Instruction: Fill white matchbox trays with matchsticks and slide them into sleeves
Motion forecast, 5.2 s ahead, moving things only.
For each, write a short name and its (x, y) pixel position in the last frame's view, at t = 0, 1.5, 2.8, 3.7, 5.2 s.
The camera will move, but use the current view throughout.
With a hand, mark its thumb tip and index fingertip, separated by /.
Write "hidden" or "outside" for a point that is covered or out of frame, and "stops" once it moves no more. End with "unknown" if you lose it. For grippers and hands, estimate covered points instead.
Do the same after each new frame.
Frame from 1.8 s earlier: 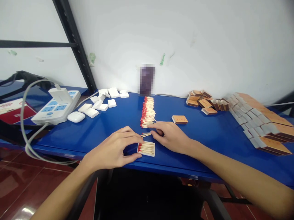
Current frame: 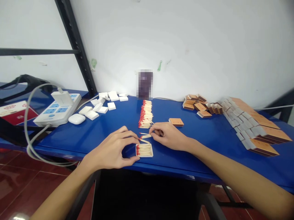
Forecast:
small bunch of red-tipped matchsticks: (146, 136) (148, 136) (144, 146) hidden hidden
left hand: (138, 158)/(140, 146) (140, 156)/(141, 145) (140, 153)/(140, 142) stops
right hand: (152, 135)/(150, 136) (148, 137)/(147, 135) (145, 147)/(146, 149) (153, 138)/(154, 139) (153, 138)/(154, 139)

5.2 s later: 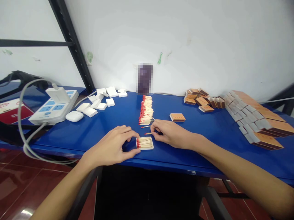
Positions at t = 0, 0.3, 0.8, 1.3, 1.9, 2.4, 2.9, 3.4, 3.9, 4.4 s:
orange matchbox sleeve: (177, 117) (177, 117) (177, 117) (179, 122) (180, 129) (156, 140) (154, 138) (149, 150) outside (276, 133)
red-tipped matchstick: (149, 133) (148, 129) (144, 139) hidden hidden hidden hidden hidden hidden hidden
left hand: (140, 150)/(139, 141) (140, 149)/(139, 141) (141, 149)/(139, 140) (139, 149)/(142, 140) (138, 147)/(147, 138) (138, 147)/(147, 137) (138, 148)/(145, 134) (142, 166)/(145, 136) (139, 148)/(141, 135) (137, 146)/(140, 135)
right hand: (154, 134)/(155, 135) (153, 131)/(155, 133) (147, 140)/(149, 142) (157, 125)/(157, 123) (180, 133)/(172, 127) (155, 147)/(147, 134) (152, 148)/(146, 135) (151, 161)/(144, 151) (286, 144)/(282, 140) (261, 135)/(261, 133)

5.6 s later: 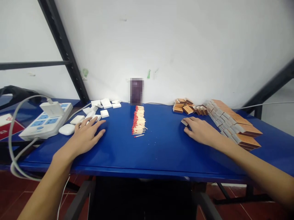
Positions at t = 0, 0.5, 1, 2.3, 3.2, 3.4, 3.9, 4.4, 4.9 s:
white matchbox tray: (97, 117) (100, 121) (116, 142) (137, 155) stops
left hand: (103, 130)/(104, 122) (105, 129)/(107, 123) (120, 143)/(126, 135) (128, 146)/(127, 147) (131, 149)/(130, 154) (131, 150)/(132, 150) (124, 141)/(122, 151) (125, 149)/(128, 149) (126, 156)/(132, 154)
right hand: (185, 126)/(183, 121) (145, 129)/(145, 128) (146, 131)/(146, 133) (143, 138)/(141, 135) (143, 141)/(141, 141) (144, 141)/(141, 141) (147, 140)/(146, 141) (147, 141)/(147, 143) (145, 145)/(144, 145)

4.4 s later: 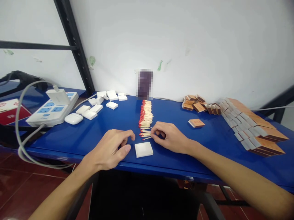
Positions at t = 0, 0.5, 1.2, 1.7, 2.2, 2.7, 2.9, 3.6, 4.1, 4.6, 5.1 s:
left hand: (133, 142)/(134, 142) (133, 149)/(138, 147) (135, 147)/(140, 141) (141, 156)/(137, 148) (140, 154)/(139, 148) stops
right hand: (155, 136)/(155, 137) (152, 140)/(151, 139) (151, 137)/(150, 137) (151, 137)/(150, 138) (151, 134)/(149, 136) (150, 135)/(148, 138) (150, 133)/(149, 137) (151, 134)/(148, 136) (150, 135)/(147, 137) (151, 132)/(149, 135) (147, 140)/(146, 135)

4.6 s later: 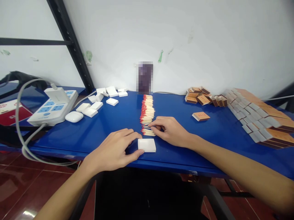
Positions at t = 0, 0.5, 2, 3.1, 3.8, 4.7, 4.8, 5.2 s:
small bunch of red-tipped matchsticks: (148, 132) (148, 132) (148, 134) (147, 142) (145, 147) (146, 147) (146, 147) (146, 149)
right hand: (153, 128)/(151, 131) (149, 135)/(148, 131) (152, 135)/(154, 136) (152, 142)/(153, 143) (149, 146)/(150, 147) (156, 146)/(155, 147) (155, 145)/(155, 147) (156, 134)/(151, 132)

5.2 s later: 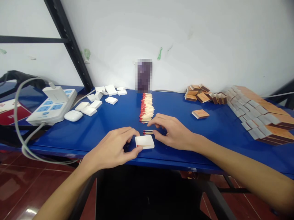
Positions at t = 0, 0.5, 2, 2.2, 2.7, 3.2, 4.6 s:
few red-tipped matchsticks: (148, 132) (148, 133) (143, 143) (143, 143) hidden hidden hidden
left hand: (140, 147)/(138, 142) (140, 154)/(138, 143) (141, 149)/(139, 141) stops
right hand: (155, 132)/(150, 130) (153, 132)/(155, 134) (150, 144)/(152, 145) (151, 142)/(153, 144) (152, 124)/(151, 125) (150, 124)/(151, 126) (150, 125)/(146, 125)

